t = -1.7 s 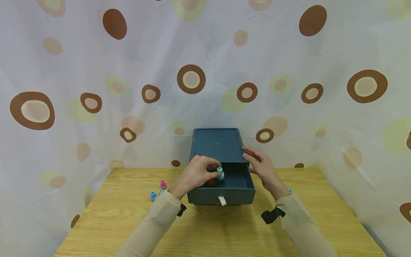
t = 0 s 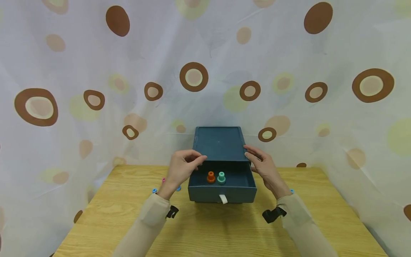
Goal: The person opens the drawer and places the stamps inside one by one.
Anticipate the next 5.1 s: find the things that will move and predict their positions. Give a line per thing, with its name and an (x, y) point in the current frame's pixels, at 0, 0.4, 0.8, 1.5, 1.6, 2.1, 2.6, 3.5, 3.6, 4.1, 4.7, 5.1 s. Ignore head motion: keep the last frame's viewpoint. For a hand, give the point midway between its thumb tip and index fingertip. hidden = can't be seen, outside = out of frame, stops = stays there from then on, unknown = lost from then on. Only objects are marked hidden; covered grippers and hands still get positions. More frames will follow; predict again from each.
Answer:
left hand: (210, 158) (197, 159) (184, 164) (174, 169) (173, 170) (166, 173) (164, 177) (162, 185) (162, 185) (163, 188) (164, 189) (162, 185)

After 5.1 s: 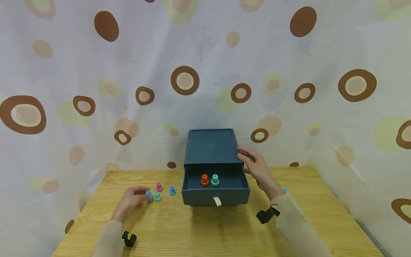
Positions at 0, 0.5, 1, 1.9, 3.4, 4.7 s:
blue stamp: (149, 196) (147, 189) (150, 181) (157, 170) (176, 161) (204, 163)
left hand: (157, 190) (155, 183) (159, 176) (166, 167) (184, 158) (212, 161)

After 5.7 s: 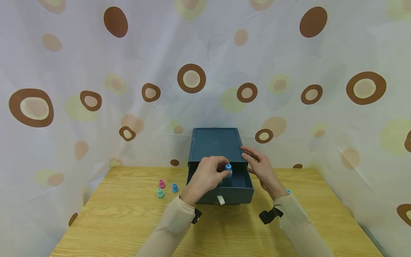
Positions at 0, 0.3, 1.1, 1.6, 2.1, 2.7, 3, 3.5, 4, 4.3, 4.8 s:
dark blue drawer with white pull tab: (220, 193) (220, 193) (220, 193) (220, 193) (220, 193) (220, 193) (220, 193) (223, 194) (221, 191) (221, 188) (221, 182)
left hand: (235, 168) (237, 170) (238, 170) (237, 167) (233, 168) (234, 181) (232, 187) (227, 195) (228, 199) (229, 195) (228, 188)

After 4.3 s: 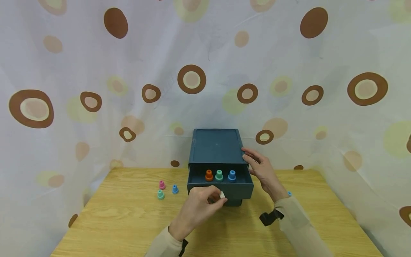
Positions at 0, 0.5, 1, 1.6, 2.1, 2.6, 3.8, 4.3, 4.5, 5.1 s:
dark blue drawer with white pull tab: (222, 189) (221, 183) (220, 176) (219, 170) stops
left hand: (229, 197) (228, 189) (227, 182) (226, 175) (225, 174) (224, 174) (223, 187) (224, 188) (224, 189) (225, 198)

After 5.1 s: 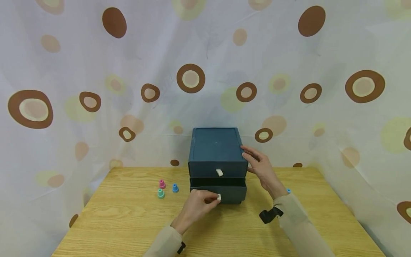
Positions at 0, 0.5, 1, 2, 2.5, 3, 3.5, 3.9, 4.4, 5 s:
dark blue drawer with white pull tab: (219, 192) (219, 198) (219, 202) stops
left hand: (225, 196) (224, 203) (224, 209) (225, 211) (214, 203) (201, 193) (191, 188) (188, 189) (175, 188) (164, 185)

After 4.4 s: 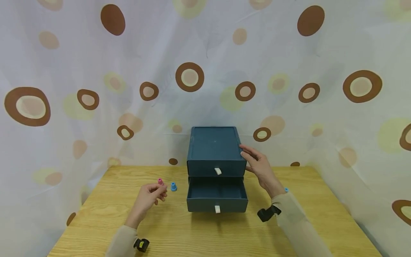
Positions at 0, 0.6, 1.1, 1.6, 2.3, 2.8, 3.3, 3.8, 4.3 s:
mint green stamp: (159, 192) (159, 192) (159, 192) (159, 192) (160, 191) (165, 183) (169, 179) (174, 179) (180, 179)
left hand: (173, 186) (162, 184) (165, 186) (167, 186) (168, 186) (172, 179) (177, 176) (182, 176) (188, 175)

